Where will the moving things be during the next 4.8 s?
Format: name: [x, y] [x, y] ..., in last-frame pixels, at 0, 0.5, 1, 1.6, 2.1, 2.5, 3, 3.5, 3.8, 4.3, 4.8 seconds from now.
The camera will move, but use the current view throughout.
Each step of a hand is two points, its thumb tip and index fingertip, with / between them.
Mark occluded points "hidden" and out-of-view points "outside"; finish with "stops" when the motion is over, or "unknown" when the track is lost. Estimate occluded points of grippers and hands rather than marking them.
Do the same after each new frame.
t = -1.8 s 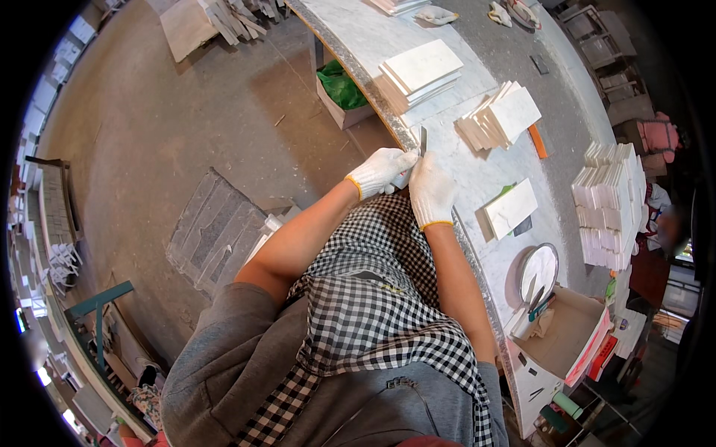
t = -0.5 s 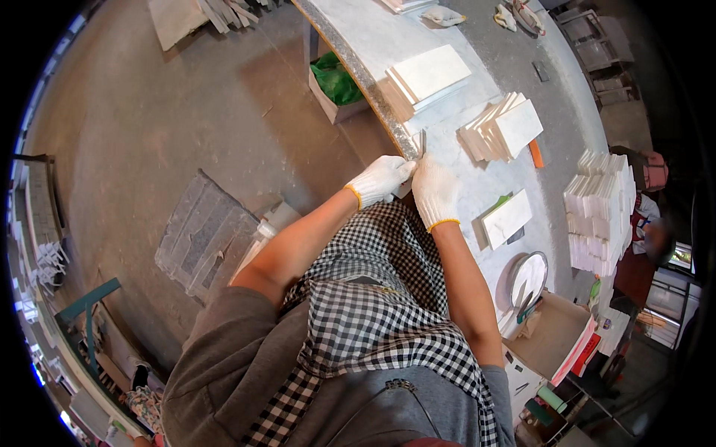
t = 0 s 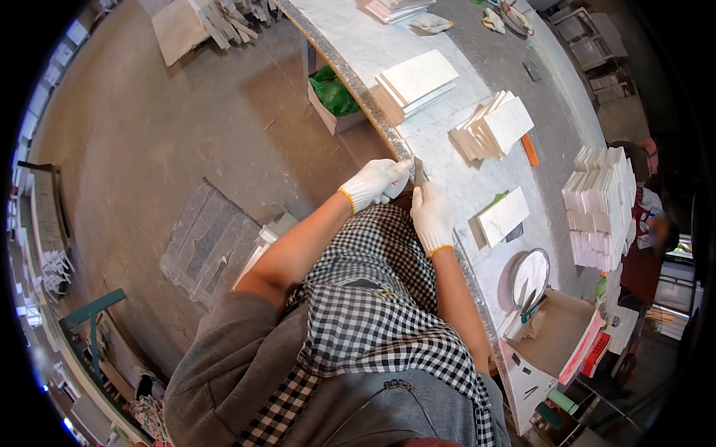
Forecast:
small white glue bottle with red label: [397, 183] [382, 174] [369, 182] [375, 190] [379, 192] [380, 193] [385, 194] [386, 189] [382, 182] [374, 177] [363, 176]
long metal blade: [420, 172] [426, 210] [423, 213] [420, 219] [417, 207] [418, 207] [426, 211] [423, 200] [419, 193] [419, 180] [407, 189]
left hand: [409, 162]/[403, 181] [374, 157]/[387, 180] [352, 159]/[376, 197] [365, 175]/[356, 208] [366, 179]/[366, 200] [370, 182]/[367, 198] [385, 192]/[387, 195] [382, 184]/[392, 189] [373, 176]/[389, 183] [360, 166]/[387, 185] [340, 157]/[374, 185]
right hand: [418, 188]/[421, 197] [426, 225]/[421, 235] [423, 231]/[420, 233] [425, 236]/[427, 224] [429, 238]/[431, 226] [430, 237]/[432, 225] [437, 233]/[433, 230] [436, 219]/[427, 224] [432, 209]/[420, 216] [430, 206]/[415, 210] [420, 213]/[404, 214]

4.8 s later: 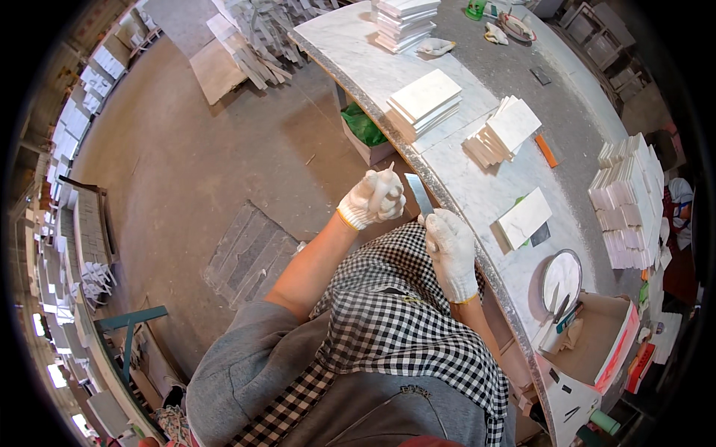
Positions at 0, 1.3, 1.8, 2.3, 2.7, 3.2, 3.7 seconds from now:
small white glue bottle with red label: [381, 187] [392, 182] [418, 194] [472, 227] [469, 237] [497, 257] [512, 298]
long metal blade: [418, 193] [476, 199] [529, 279] [519, 379] [560, 401] hidden hidden
left hand: [359, 171]/[392, 195] [374, 161]/[401, 180] [410, 167]/[433, 187] [469, 216]/[479, 219] [467, 230]/[473, 229] [500, 258]/[486, 262] [516, 304]/[510, 304]
right hand: [432, 213]/[420, 217] [478, 216]/[468, 223] [520, 290]/[513, 310] [514, 385]/[508, 383] [556, 403]/[552, 400] [520, 382]/[519, 377] [513, 309]/[530, 302]

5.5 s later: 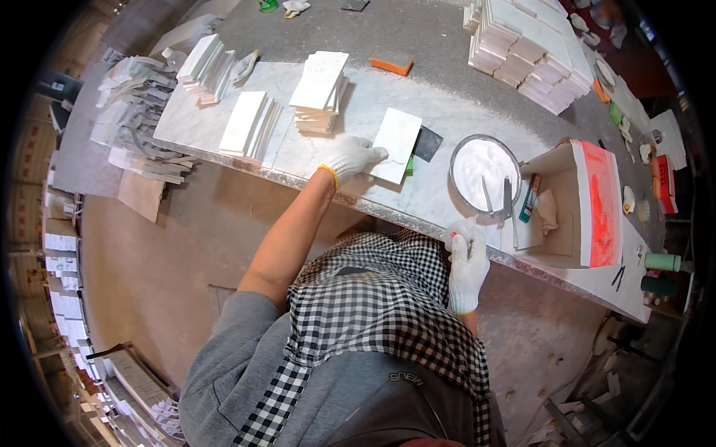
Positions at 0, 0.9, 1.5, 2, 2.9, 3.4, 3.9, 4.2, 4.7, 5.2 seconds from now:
small white glue bottle with red label: [461, 234] [419, 198] [412, 195] [411, 193] [477, 161] [502, 148] stops
white rectangular marble tile: [395, 145] [406, 186] [408, 186] [409, 186] [406, 187] [405, 186] [404, 185] [402, 181] [400, 178] [249, 170]
left hand: [388, 152]/[380, 161] [397, 193]/[395, 202] [398, 193]/[398, 200] [398, 192]/[399, 199] [396, 196]/[396, 202] [391, 194]/[396, 198] [389, 188]/[397, 191] [387, 185]/[393, 188] [383, 186]/[390, 186] [273, 192]/[274, 177]
right hand: [457, 238]/[465, 227] [424, 201]/[433, 196] [414, 195]/[423, 192] [412, 193]/[423, 193] [482, 167]/[488, 162] [502, 149]/[512, 146] [515, 184]/[521, 176] [504, 202]/[519, 195] [514, 196]/[518, 196] [517, 194]/[520, 198]

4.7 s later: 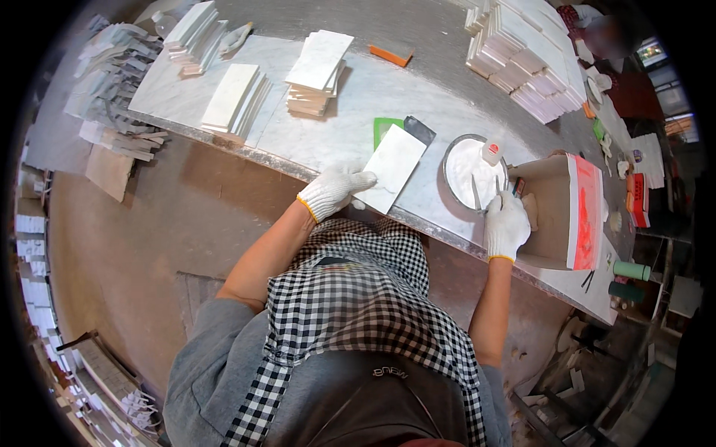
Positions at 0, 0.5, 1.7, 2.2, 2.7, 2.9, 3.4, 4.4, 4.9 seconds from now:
white rectangular marble tile: [390, 169] [235, 148] [391, 165] [392, 168] [392, 168] [393, 168] [393, 167] [392, 167] [397, 164]
dark metal scraper blade: [499, 188] [499, 187] [464, 170] [398, 158] [392, 155] [391, 156] [390, 164] [400, 154] [386, 135]
left hand: [374, 175]/[378, 175] [260, 173]/[262, 157] [377, 169]/[377, 179] [380, 169]/[378, 178] [379, 169]/[379, 179] [379, 171]/[379, 180] [379, 170]/[379, 178] [379, 172]/[379, 178] [379, 188]/[380, 180]
right hand: [499, 197]/[502, 196] [502, 195]/[504, 199] [468, 186]/[470, 184] [404, 173]/[408, 157] [398, 172]/[400, 149] [396, 174]/[397, 150] [395, 182]/[398, 161] [407, 171]/[410, 150] [387, 152]/[381, 155]

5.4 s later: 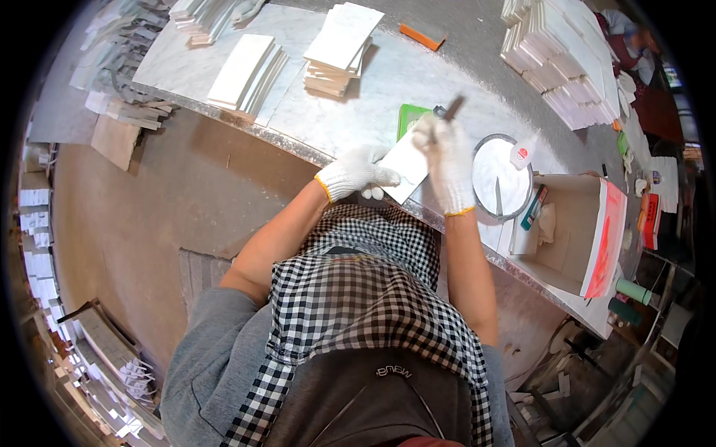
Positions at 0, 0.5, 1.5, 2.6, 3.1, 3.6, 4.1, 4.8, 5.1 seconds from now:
white rectangular marble tile: [409, 161] [423, 153] [409, 159] [410, 161] [407, 150] [412, 163] [412, 165] [399, 159] [399, 161]
dark metal scraper blade: [452, 110] [409, 102] [455, 98] [520, 184] [522, 186] stops
left hand: [397, 180]/[399, 169] [396, 179]/[396, 171] [396, 175]/[397, 171] [390, 180]/[395, 170] [380, 148]/[391, 155] [392, 159]/[400, 167] [398, 169]/[400, 172] [422, 185]/[385, 134] [423, 189]/[383, 131]
right hand: [439, 117]/[426, 120] [398, 117]/[391, 112] [441, 114]/[433, 112] [528, 194]/[532, 188] [519, 200]/[525, 193] [426, 181]/[413, 189] [426, 186]/[412, 191] [385, 208]/[398, 209] [383, 214]/[395, 212]

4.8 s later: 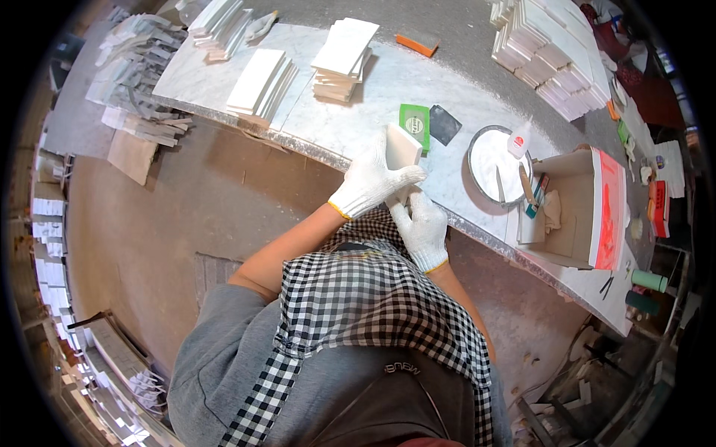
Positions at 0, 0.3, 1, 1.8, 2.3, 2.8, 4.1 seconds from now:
white rectangular marble tile: [402, 154] [401, 156] [422, 174] [462, 147] [476, 148] stops
silver metal scraper blade: [500, 184] [500, 184] [498, 180] [488, 179] [511, 176] [510, 170] [511, 166]
left hand: [423, 174]/[388, 133] [425, 178]/[386, 130] [445, 187]/[427, 151] [476, 169]/[467, 131] [482, 170]/[477, 131] [488, 170]/[483, 136] [491, 171]/[485, 135]
right hand: [391, 201]/[404, 202] [390, 208]/[401, 205] [497, 190]/[506, 187] [500, 191]/[497, 188] [518, 192]/[513, 185] [520, 187]/[517, 178] [520, 186]/[519, 178]

